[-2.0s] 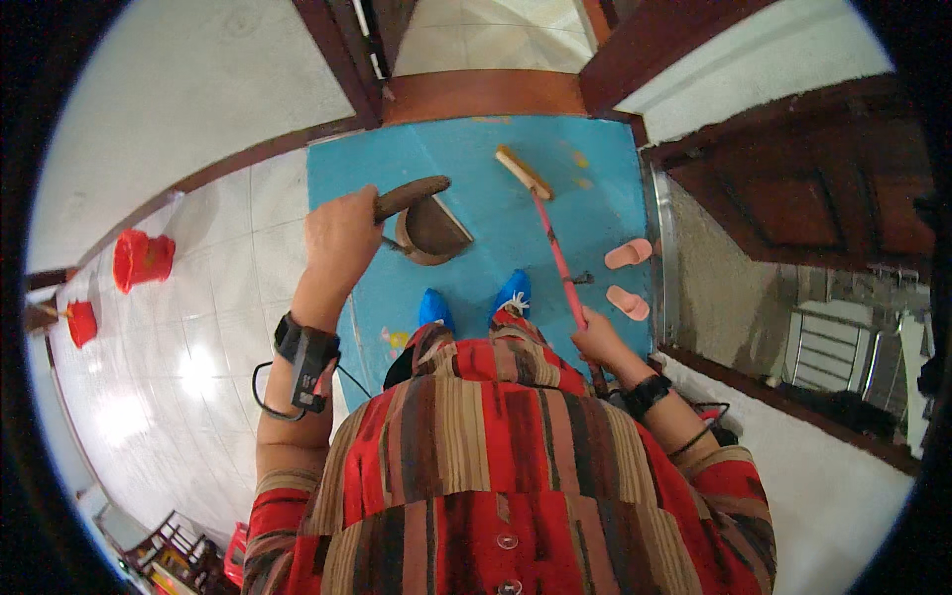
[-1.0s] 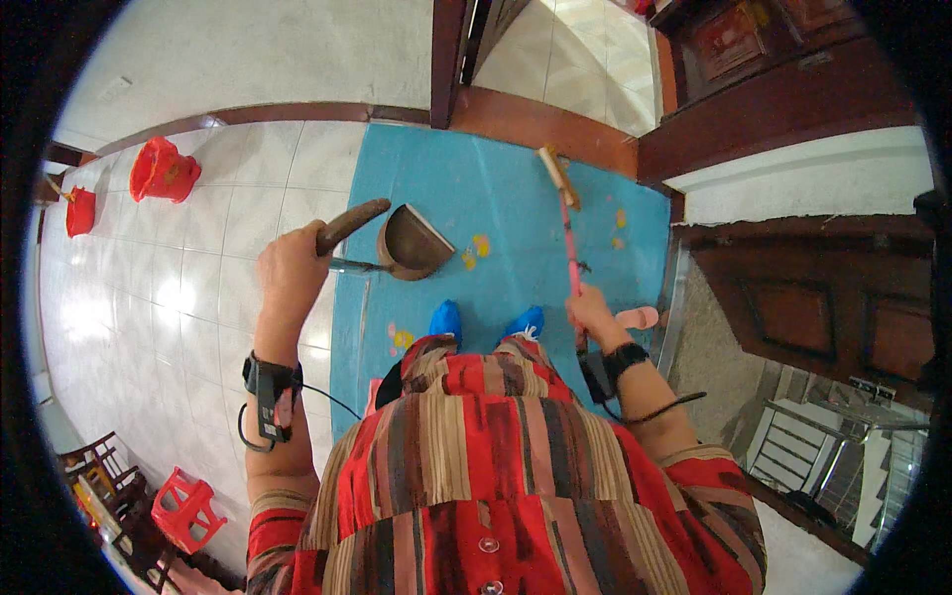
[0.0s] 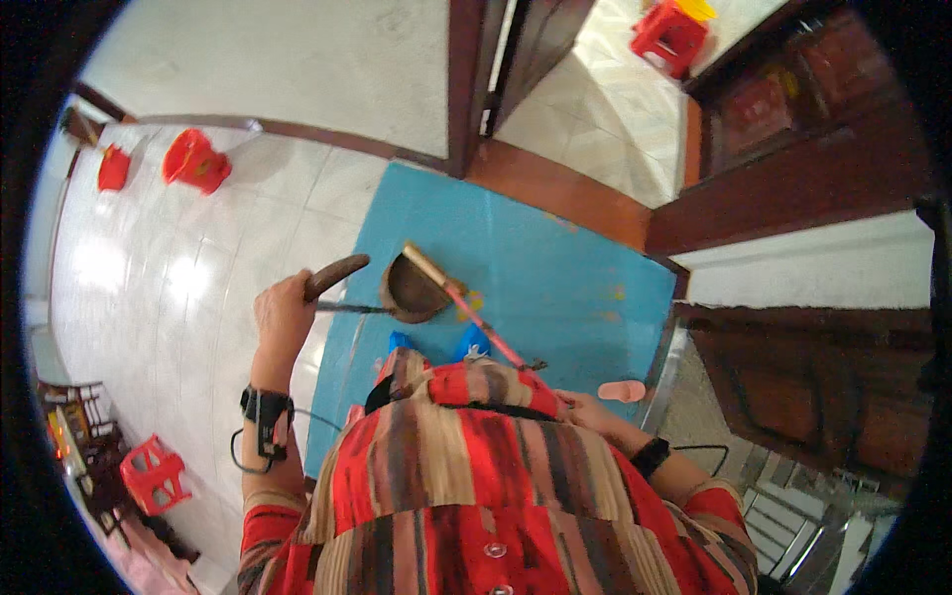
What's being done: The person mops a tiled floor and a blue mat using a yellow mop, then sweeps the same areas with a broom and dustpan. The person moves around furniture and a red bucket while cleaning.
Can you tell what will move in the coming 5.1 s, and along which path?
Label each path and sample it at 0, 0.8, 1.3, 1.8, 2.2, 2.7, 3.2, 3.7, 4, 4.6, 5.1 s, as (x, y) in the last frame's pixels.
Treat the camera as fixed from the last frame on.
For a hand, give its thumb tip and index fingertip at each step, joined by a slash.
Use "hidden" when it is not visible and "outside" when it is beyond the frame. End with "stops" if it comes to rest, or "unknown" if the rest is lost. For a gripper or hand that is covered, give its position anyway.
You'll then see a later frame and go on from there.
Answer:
pink-handled broom: (473, 315) (434, 268) (410, 237) (378, 297) (440, 315) (512, 379) (459, 406) (549, 484) (484, 466) (453, 465) (528, 516)
brown long-handled dustpan: (408, 293) (314, 243) (292, 246) (290, 250) (307, 236) (393, 283) (440, 319) (446, 333) (442, 338) (410, 335) (433, 354)
left hand: (309, 292)/(307, 285) (235, 250)/(233, 246) (231, 230)/(229, 227) (233, 232)/(230, 226) (239, 250)/(243, 239) (319, 263)/(332, 254) (336, 242)/(347, 234) (343, 239)/(335, 226) (351, 248)/(339, 235) (351, 260)/(346, 243) (362, 259)/(352, 242)
right hand: (556, 413)/(543, 395) (480, 354)/(478, 335) (440, 303)/(440, 288) (432, 386)/(426, 367) (461, 435)/(470, 407) (492, 466)/(500, 449) (440, 520)/(448, 503) (503, 519)/(509, 514) (428, 524)/(441, 508) (393, 536)/(410, 526) (487, 528)/(482, 529)

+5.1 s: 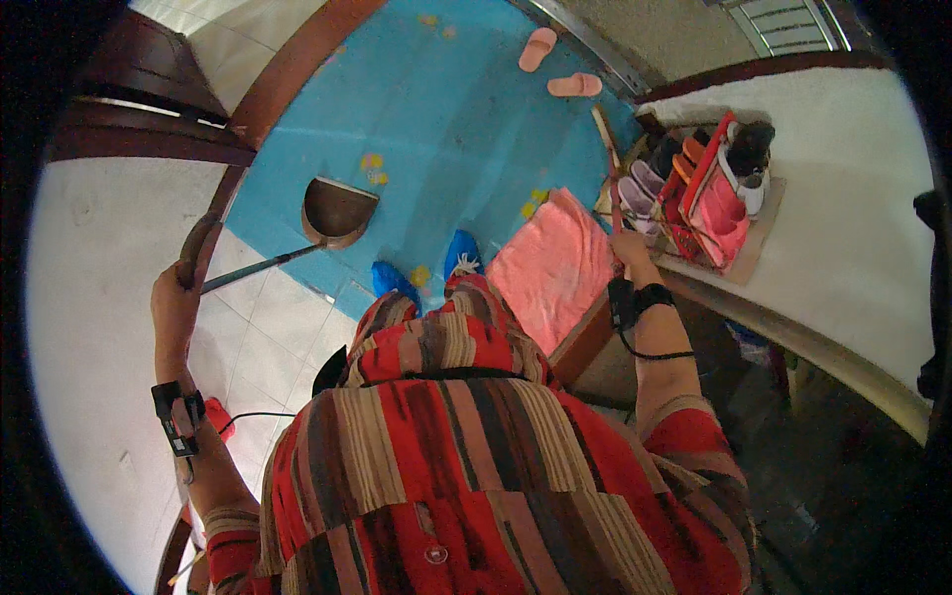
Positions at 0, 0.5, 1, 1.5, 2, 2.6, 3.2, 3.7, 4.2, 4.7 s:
pink-handled broom: (614, 190) (513, 265) (421, 280) (442, 221) (426, 248) (377, 286) (334, 360) (441, 354) (390, 394) (380, 427)
brown long-handled dustpan: (333, 214) (322, 226) (270, 255) (268, 261) (285, 259) (217, 352) (216, 396) (232, 403) (269, 405) (324, 410)
left hand: (202, 266)/(193, 274) (205, 260)/(197, 272) (204, 259)/(195, 268) (202, 265)/(195, 267) (200, 248)/(193, 253) (180, 373)/(175, 368) (199, 393)/(194, 385) (217, 421)/(214, 414) (234, 404)/(234, 397) (235, 397)/(230, 393)
right hand: (609, 242)/(610, 248) (547, 367)/(545, 342) (483, 371)/(477, 347) (508, 318)/(505, 295) (489, 338)/(485, 314) (432, 390)/(432, 367) (427, 458)/(421, 435) (458, 436)/(462, 425) (416, 480)/(418, 465) (416, 502)/(409, 485)

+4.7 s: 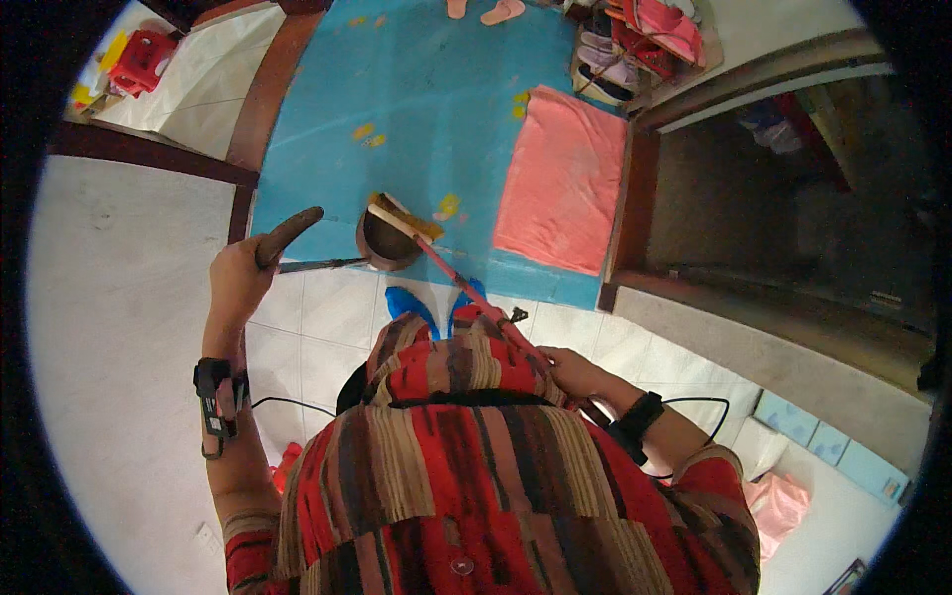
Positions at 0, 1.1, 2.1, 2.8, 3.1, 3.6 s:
pink-handled broom: (461, 284) (434, 370) (439, 404) (544, 357) (610, 345) (674, 286)
brown long-handled dustpan: (384, 239) (346, 319) (391, 352) (452, 338) (551, 303) (653, 186)
left hand: (274, 252)/(268, 252) (304, 321)/(292, 300) (343, 351)/(348, 332) (359, 311)/(348, 296) (447, 256)/(430, 237) (579, 115)/(569, 97)
right hand: (540, 370)/(523, 354) (464, 479)/(464, 456) (452, 489)/(456, 472) (521, 469)/(522, 446) (576, 448)/(577, 425) (636, 368)/(634, 350)

